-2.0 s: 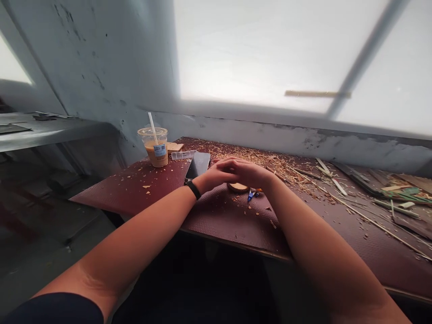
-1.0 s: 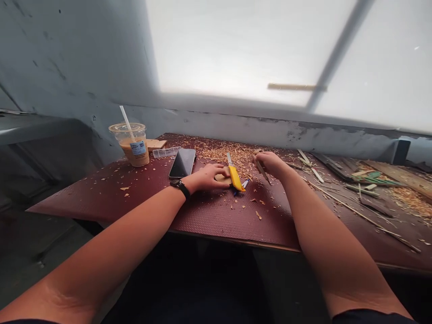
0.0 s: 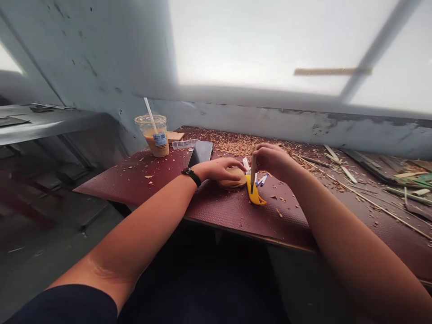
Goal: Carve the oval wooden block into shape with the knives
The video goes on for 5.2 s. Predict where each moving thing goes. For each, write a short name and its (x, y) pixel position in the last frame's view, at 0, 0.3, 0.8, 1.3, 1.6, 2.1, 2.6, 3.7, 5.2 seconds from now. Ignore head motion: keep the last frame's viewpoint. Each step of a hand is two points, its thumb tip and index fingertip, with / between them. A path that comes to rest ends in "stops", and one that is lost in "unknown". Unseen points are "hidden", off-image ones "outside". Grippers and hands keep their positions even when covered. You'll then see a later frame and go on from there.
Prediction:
oval wooden block: (232, 182) (233, 182) (231, 187) (224, 189) (212, 199) (212, 204) stops
wooden-handled carving knife: (253, 171) (251, 171) (248, 171) (250, 174) (243, 186) (234, 207) (241, 213) stops
left hand: (239, 180)/(247, 172) (236, 184)/(244, 172) (236, 184)/(246, 177) (233, 184)/(236, 177) (217, 188)/(218, 181) (222, 221)/(227, 207) (226, 216)/(228, 207) stops
right hand: (252, 151)/(250, 154) (252, 157)/(256, 155) (254, 157)/(255, 151) (260, 171)/(262, 170) (250, 187)/(258, 194) (242, 218)/(234, 205) (244, 221)/(236, 209) (242, 220)/(239, 214) (240, 218)/(238, 217)

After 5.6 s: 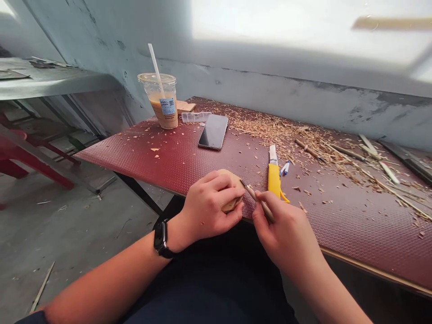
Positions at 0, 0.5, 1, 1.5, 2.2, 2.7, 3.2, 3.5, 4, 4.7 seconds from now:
oval wooden block: (229, 192) (228, 191) (228, 191) (229, 192) (229, 188) (230, 187) (230, 186) (230, 184) (235, 168) (230, 160)
wooden-handled carving knife: (258, 200) (262, 202) (263, 204) (257, 197) (259, 215) (257, 211) (252, 200) (267, 197) (257, 179) (258, 169)
left hand: (242, 203)/(245, 194) (241, 202)/(244, 194) (242, 202)/(244, 196) (242, 203)/(244, 196) (240, 200)/(234, 183) (242, 198)/(237, 178) (241, 199)/(233, 179) (242, 195)/(239, 169) (248, 189)/(239, 146) (243, 165)/(242, 159)
right hand: (257, 205)/(253, 200) (262, 206)/(258, 203) (262, 209)/(260, 211) (256, 200)/(253, 201) (260, 221)/(255, 217) (257, 220)/(253, 220) (253, 207)/(251, 209) (265, 203)/(264, 202) (255, 188)/(250, 167) (252, 177)/(253, 155)

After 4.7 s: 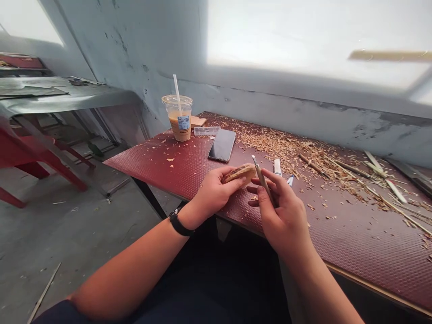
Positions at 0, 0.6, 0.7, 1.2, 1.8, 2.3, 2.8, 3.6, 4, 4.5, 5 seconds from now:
oval wooden block: (238, 174) (243, 197) (242, 198) (243, 199) (242, 199) (243, 197) (243, 199) (243, 199) (243, 199) (243, 199) (240, 195)
wooden-handled carving knife: (263, 183) (270, 191) (275, 194) (268, 213) (263, 215) (263, 212) (262, 212) (266, 219) (265, 216) (259, 204) (265, 218)
left hand: (250, 178)/(249, 173) (252, 215)/(255, 197) (253, 219)/(251, 198) (251, 199)/(250, 193) (253, 204)/(249, 196) (253, 203)/(247, 196) (253, 204)/(248, 198) (254, 205)/(247, 195) (254, 204)/(247, 198) (253, 205)/(249, 200) (249, 208)/(254, 198)
right hand: (258, 190)/(259, 170) (269, 197)/(265, 185) (274, 200)/(268, 189) (271, 221)/(263, 209) (264, 220)/(257, 217) (264, 217)/(259, 215) (262, 218)/(257, 216) (267, 224)/(262, 221) (267, 222)/(261, 220) (260, 211)/(256, 212) (266, 226)/(260, 223)

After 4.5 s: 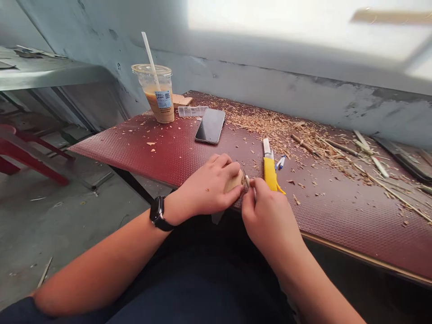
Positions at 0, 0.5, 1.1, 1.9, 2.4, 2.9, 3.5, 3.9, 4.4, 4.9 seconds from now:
wooden-handled carving knife: (248, 186) (254, 200) (253, 199) (245, 194) (248, 190) (250, 198) (253, 199) (253, 199) (248, 194) (248, 182)
left hand: (242, 188)/(238, 183) (237, 191)/(244, 180) (237, 197)/(239, 189) (241, 195)/(237, 195) (240, 195)/(240, 186) (241, 196)/(241, 187) (241, 194)/(239, 186) (241, 195)/(242, 189) stops
right hand: (250, 193)/(246, 194) (255, 208)/(250, 206) (255, 207)/(250, 207) (247, 208)/(244, 214) (251, 198)/(247, 199) (250, 209)/(247, 216) (251, 205)/(247, 202) (251, 205)/(248, 208) (250, 206)/(247, 211) (251, 189)/(247, 191)

